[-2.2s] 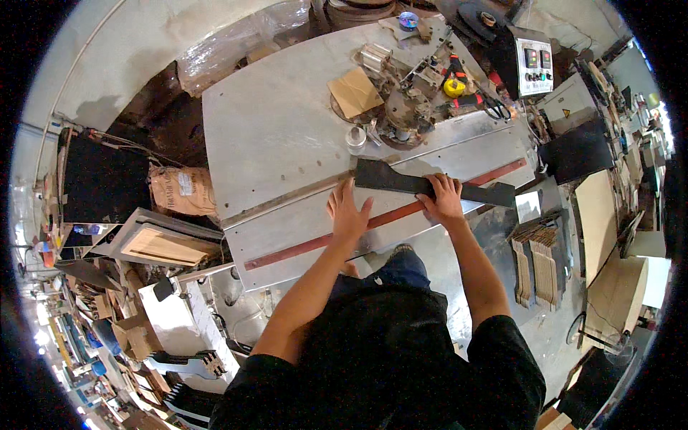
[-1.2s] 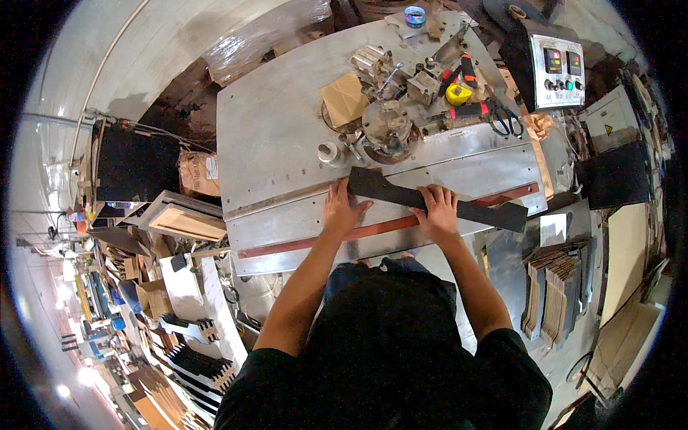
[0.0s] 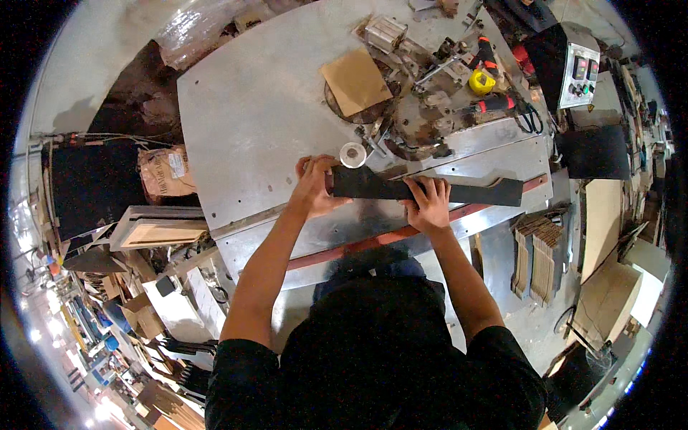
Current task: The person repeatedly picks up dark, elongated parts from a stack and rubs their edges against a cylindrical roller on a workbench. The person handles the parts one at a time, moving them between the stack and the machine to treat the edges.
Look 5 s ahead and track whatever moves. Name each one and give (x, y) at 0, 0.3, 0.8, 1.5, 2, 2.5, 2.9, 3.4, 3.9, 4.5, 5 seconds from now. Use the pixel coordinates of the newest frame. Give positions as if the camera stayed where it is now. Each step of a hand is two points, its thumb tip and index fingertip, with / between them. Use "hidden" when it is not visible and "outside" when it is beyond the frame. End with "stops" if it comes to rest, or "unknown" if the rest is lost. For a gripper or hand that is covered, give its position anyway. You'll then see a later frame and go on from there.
long black contoured panel: (424, 190) (409, 189) (387, 182) (364, 177) (343, 176) (331, 172) (319, 172) (301, 183) (279, 196) (250, 246) (163, 344)
left hand: (346, 200)/(335, 161) (342, 197)/(335, 167) (338, 194)/(335, 177) (316, 183)/(305, 172) (310, 189)/(306, 163) (328, 187)/(323, 163) (307, 190)/(302, 164) (286, 201)/(283, 172) (246, 210)/(239, 188) (248, 271)/(232, 257) (193, 335)/(185, 339)
right hand: (407, 199)/(408, 178) (395, 200)/(397, 179) (372, 195)/(384, 185) (404, 202)/(406, 183) (379, 199)/(379, 183) (393, 196)/(403, 178) (402, 195)/(417, 179) (383, 205)/(392, 191) (376, 194)/(385, 180) (327, 170)/(326, 147) (238, 262)/(232, 255)

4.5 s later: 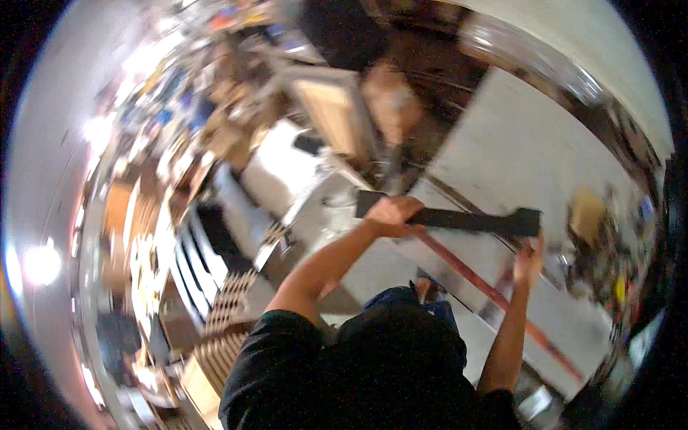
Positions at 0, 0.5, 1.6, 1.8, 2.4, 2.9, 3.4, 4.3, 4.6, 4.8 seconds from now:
long black contoured panel: (449, 219) (271, 175) (245, 199) stops
left hand: (419, 228)/(420, 206) (307, 203)/(289, 195) (263, 199)/(254, 199) (262, 200)/(253, 200) (264, 197)/(259, 200) (360, 213)/(338, 185) (467, 345)/(489, 330) (565, 385)/(576, 384) outside outside
right hand: (527, 241)/(541, 229) (419, 214)/(418, 205) (353, 219)/(356, 213) (352, 224)/(355, 218) (354, 267)/(356, 258) (400, 346)/(409, 339) (432, 405)/(438, 402) outside outside/(468, 424) outside/(468, 421)

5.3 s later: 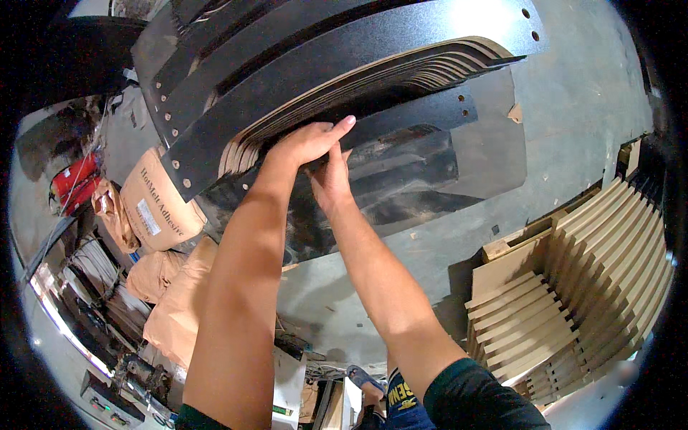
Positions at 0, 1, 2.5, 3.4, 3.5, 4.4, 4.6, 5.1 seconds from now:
stack of black contoured panels: (365, 130) (365, 286) outside outside (181, 425) (184, 420) (179, 417) outside
left hand: (351, 119)/(332, 131) (361, 329)/(334, 285) outside outside (199, 429)/outside outside outside/(185, 427) outside
right hand: (335, 135)/(342, 143) (354, 304)/(351, 292) unknown

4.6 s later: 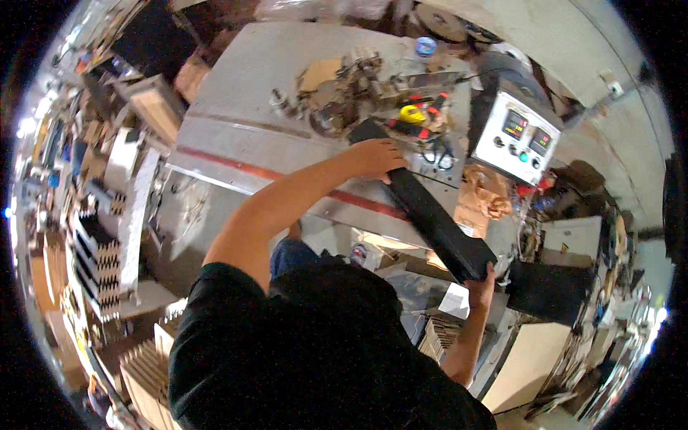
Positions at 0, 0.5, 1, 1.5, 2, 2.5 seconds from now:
stack of black contoured panels: (423, 204) (412, 195) stops
long black contoured panel: hidden (412, 196) (337, 221) (320, 187) (320, 197) (320, 195)
left hand: (386, 183)/(406, 165) (380, 189)/(397, 167) (306, 209)/(321, 191) (270, 155)/(269, 133) stops
right hand: (475, 271)/(486, 259) (431, 238)/(450, 217) (356, 255)/(369, 236) (328, 211)/(342, 193) (470, 141)/(501, 146) (475, 138)/(509, 144)

